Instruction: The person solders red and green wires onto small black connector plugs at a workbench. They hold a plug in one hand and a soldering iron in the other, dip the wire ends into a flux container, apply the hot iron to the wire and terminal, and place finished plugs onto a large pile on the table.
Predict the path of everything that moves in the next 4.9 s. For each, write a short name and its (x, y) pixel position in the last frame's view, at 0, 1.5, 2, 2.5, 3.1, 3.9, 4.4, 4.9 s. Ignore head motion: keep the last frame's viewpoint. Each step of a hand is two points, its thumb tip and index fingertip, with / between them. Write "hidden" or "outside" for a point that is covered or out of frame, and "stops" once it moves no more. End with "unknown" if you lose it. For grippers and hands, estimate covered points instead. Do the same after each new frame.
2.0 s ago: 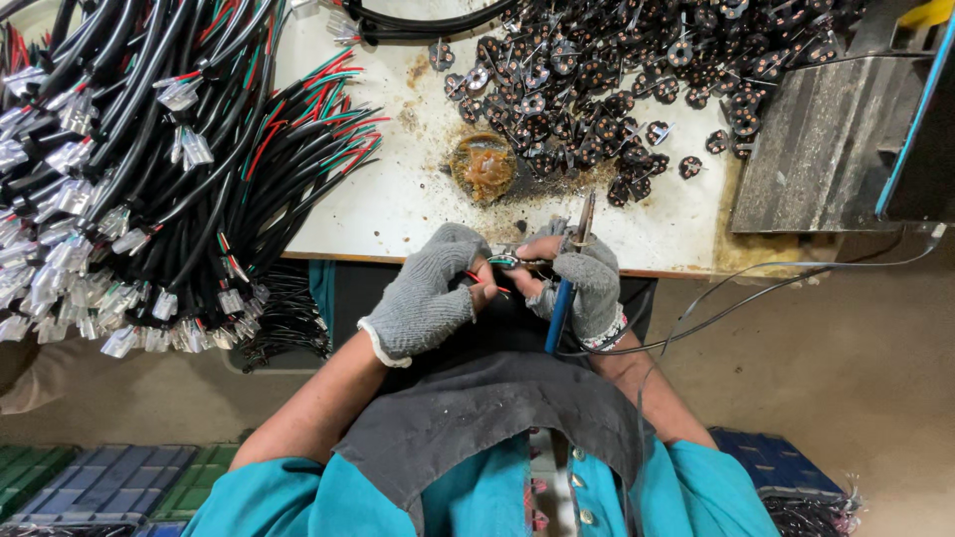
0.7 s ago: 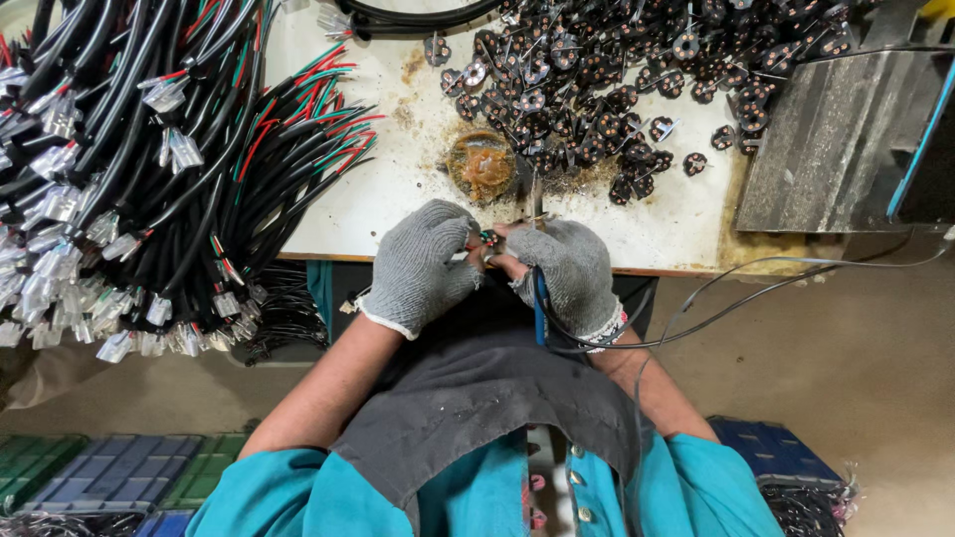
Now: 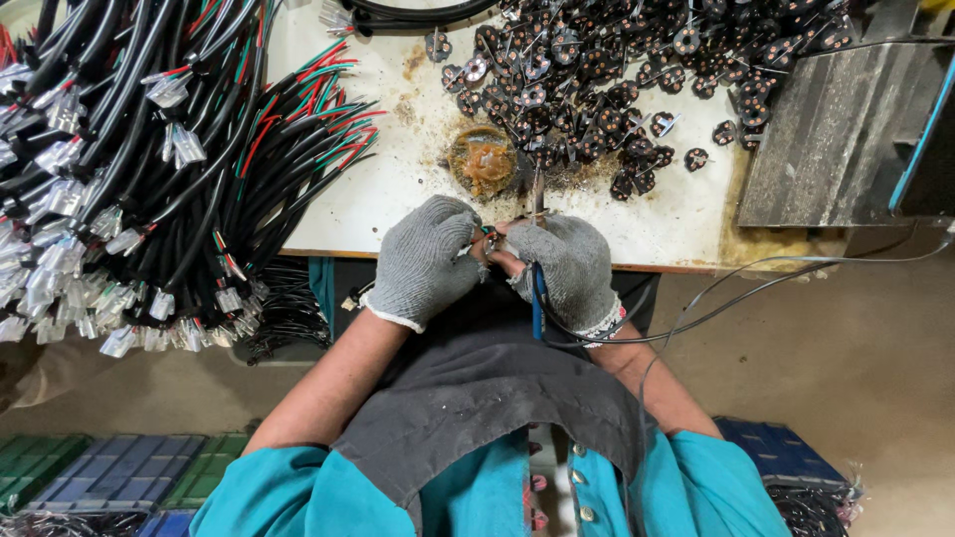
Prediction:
blue-handled soldering iron: (537, 265) (544, 310) (555, 307) (553, 309) (546, 309) (614, 253) (579, 204) (579, 248)
right hand: (495, 257)/(502, 227) (518, 289)/(509, 282) (528, 290)/(522, 273) (529, 295)/(519, 278) (529, 289)/(515, 282) (576, 241)/(600, 203) (546, 170)/(558, 159) (536, 229)/(555, 207)

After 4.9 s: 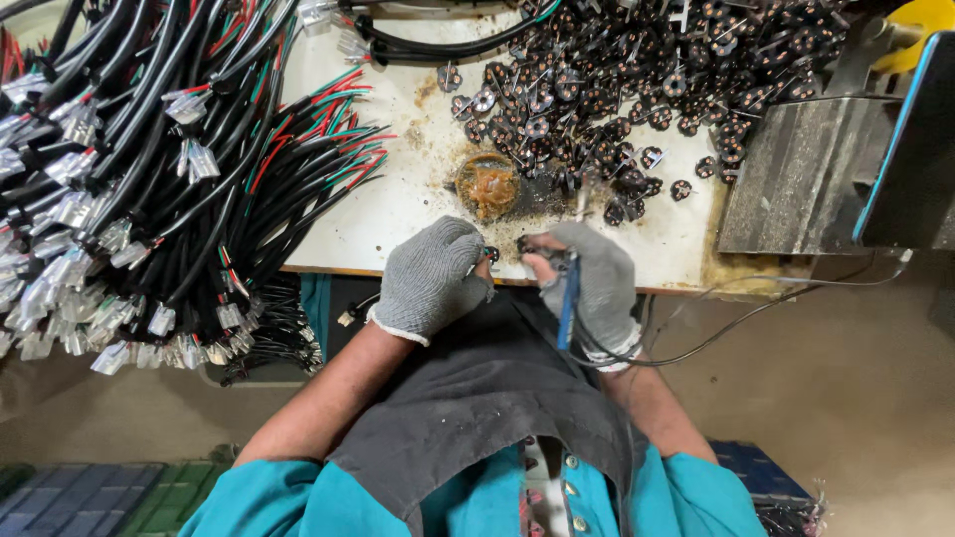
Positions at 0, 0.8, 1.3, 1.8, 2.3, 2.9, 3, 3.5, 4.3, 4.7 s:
blue-handled soldering iron: (573, 272) (542, 275) (547, 275) (564, 260) (545, 289) (548, 285) (554, 285) (578, 273) (549, 280) (551, 279)
black cable with red and green wires: (485, 257) (486, 256) (487, 257) (484, 256) (486, 256) (492, 262) (494, 263) (482, 206) hidden hidden
left hand: (485, 257)/(476, 253) (485, 258)/(474, 256) (483, 260)/(474, 259) (485, 259)/(476, 256) (488, 257)/(477, 252) (490, 269)/(483, 258) (492, 273)/(486, 260) (453, 212)/(433, 214) (261, 237)/(238, 209) (233, 220)/(214, 218)
right hand: (531, 252)/(551, 232) (512, 264)/(507, 255) (514, 265)/(508, 258) (535, 249)/(542, 230) (524, 272)/(527, 267) (497, 294)/(508, 245) (496, 291)/(508, 248) (525, 268)/(533, 235) (523, 255)/(521, 230) (514, 257)/(519, 234)

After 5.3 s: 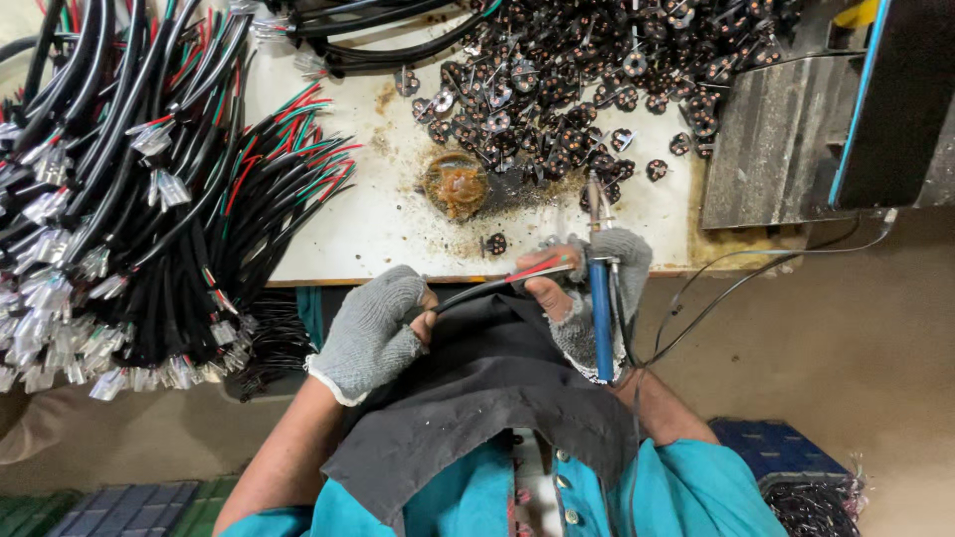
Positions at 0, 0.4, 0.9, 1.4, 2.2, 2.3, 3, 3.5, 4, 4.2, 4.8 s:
blue-handled soldering iron: (598, 277) (557, 297) (559, 282) (556, 280) (561, 265) (553, 267) (543, 270) (529, 275) (553, 298) (548, 305) (544, 321)
black cable with red and green wires: (475, 291) (473, 293) (478, 294) (464, 282) (396, 212) (399, 210) (405, 203) (399, 221) (466, 262) stops
left hand: (433, 323)/(425, 309) (479, 310)/(476, 279) (479, 301)/(475, 293) (480, 290)/(468, 281) (425, 222)/(413, 221) (428, 216)/(413, 216) (436, 210)/(417, 205) (430, 221)/(414, 219) (474, 269)/(464, 263) stops
right hand: (528, 280)/(539, 264) (491, 297)/(515, 278) (502, 274)/(526, 256) (491, 275)/(496, 277) (517, 241)/(527, 234) (514, 245)/(520, 238) (506, 255)/(505, 239) (489, 259)/(502, 251) (521, 310)/(528, 265) (512, 311)/(527, 275) (515, 305)/(511, 291)

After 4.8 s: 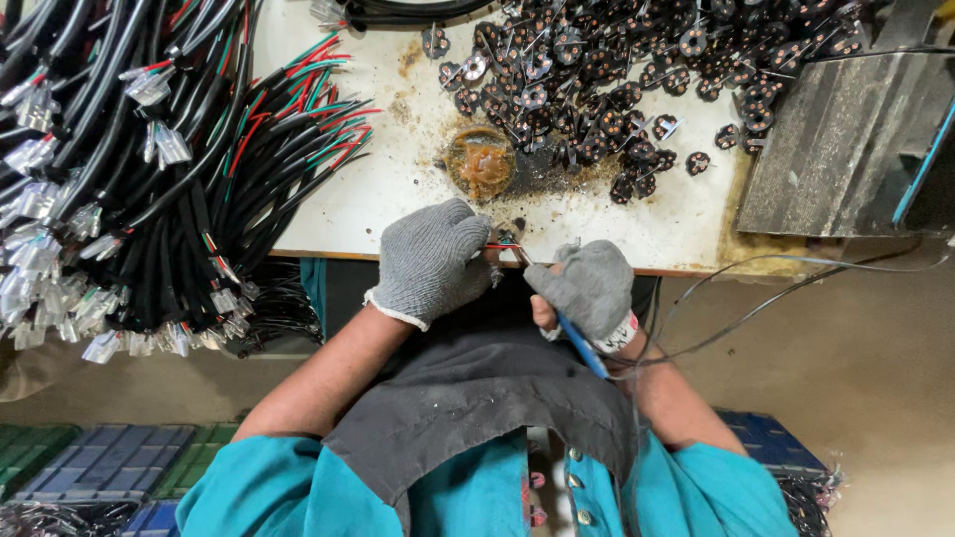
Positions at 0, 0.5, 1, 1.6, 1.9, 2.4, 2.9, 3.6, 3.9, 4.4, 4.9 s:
blue-handled soldering iron: (558, 312) (556, 314) (561, 312) (549, 313) (550, 314) (587, 263) (573, 250) (576, 276) (593, 271) stops
small round black connector plug: (504, 237) (506, 237) (505, 237) (504, 238) (504, 238) (506, 237) (507, 237) (505, 235) (513, 229) (513, 228) (493, 212)
left hand: (489, 258)/(479, 243) (493, 254)/(479, 243) (491, 248)/(478, 242) (490, 251)/(479, 242) (493, 248)/(480, 242) (491, 244)/(482, 242) (491, 255)/(480, 245) (491, 247)/(479, 241) (494, 255)/(486, 235) (497, 272)/(500, 258) (502, 274)/(488, 265)
right hand: (529, 292)/(527, 278) (523, 285)/(535, 294) (533, 286)/(533, 283) (525, 293)/(540, 311) (533, 295)/(532, 297) (577, 230)/(562, 224) (530, 250)/(530, 231) (516, 252)/(546, 248) (525, 261)/(539, 230) (527, 255)/(558, 232) (521, 270)/(544, 237)

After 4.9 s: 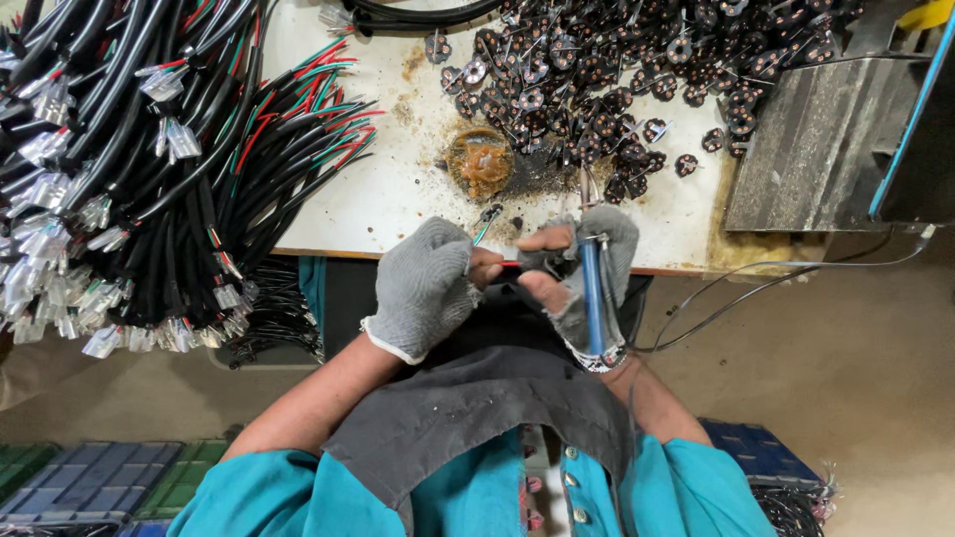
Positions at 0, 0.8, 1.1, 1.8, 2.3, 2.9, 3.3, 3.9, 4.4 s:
blue-handled soldering iron: (591, 265) (577, 283) (590, 255) (567, 257) (564, 262) (535, 274) (537, 267) (535, 264) (550, 305)
black cable with red and green wires: (475, 257) (471, 260) (406, 177) (412, 170) (408, 228) (489, 281) (478, 243) stops
small round black connector plug: (491, 213) (491, 216) (421, 129) (426, 116) (435, 182) (502, 269) (490, 231) stops
left hand: (501, 274)/(487, 265) (501, 277)/(485, 271) (439, 186)/(417, 190) (446, 178)/(428, 176) (437, 232)/(426, 229) (490, 303)/(476, 294) (484, 248)/(473, 241) stops
right hand: (518, 270)/(541, 237) (516, 270)/(524, 266) (539, 227)/(547, 225) (527, 230)/(531, 227) (520, 237)/(529, 231) (507, 261)/(510, 255) (501, 248)/(506, 234) (493, 249)/(500, 234) (514, 293)/(520, 274)

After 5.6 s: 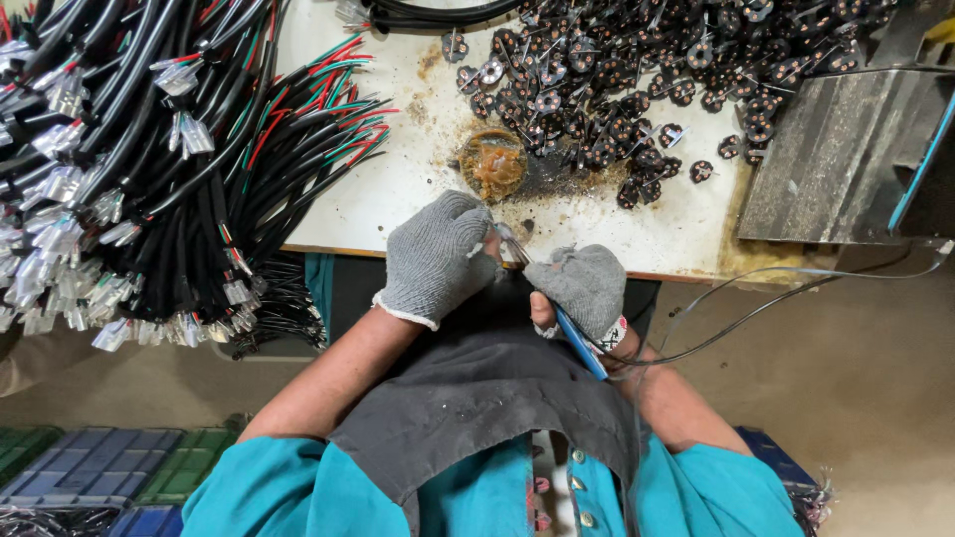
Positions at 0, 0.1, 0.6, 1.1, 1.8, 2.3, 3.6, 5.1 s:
blue-handled soldering iron: (555, 307) (554, 309) (546, 312) (554, 309) (566, 293) (621, 224) (614, 242) (586, 276)
black cable with red and green wires: (486, 239) (487, 238) (489, 237) (490, 238) (488, 239) (490, 237) (492, 238) (455, 261)
small round black connector plug: (500, 230) (500, 230) (501, 228) (502, 230) (502, 229) (502, 229) (503, 230) (524, 223)
left hand: (499, 238)/(483, 233) (497, 241)/(484, 231) (498, 238)/(485, 236) (498, 237)/(485, 235) (495, 235)/(485, 235) (494, 236)/(485, 235) (494, 236)/(486, 233) (434, 281)/(440, 257)
right hand: (534, 300)/(531, 283) (534, 304)/(527, 286) (519, 290)/(522, 287) (527, 292)/(527, 279) (523, 285)/(544, 274) (567, 203)/(621, 173) (556, 228)/(601, 199) (541, 250)/(544, 237)

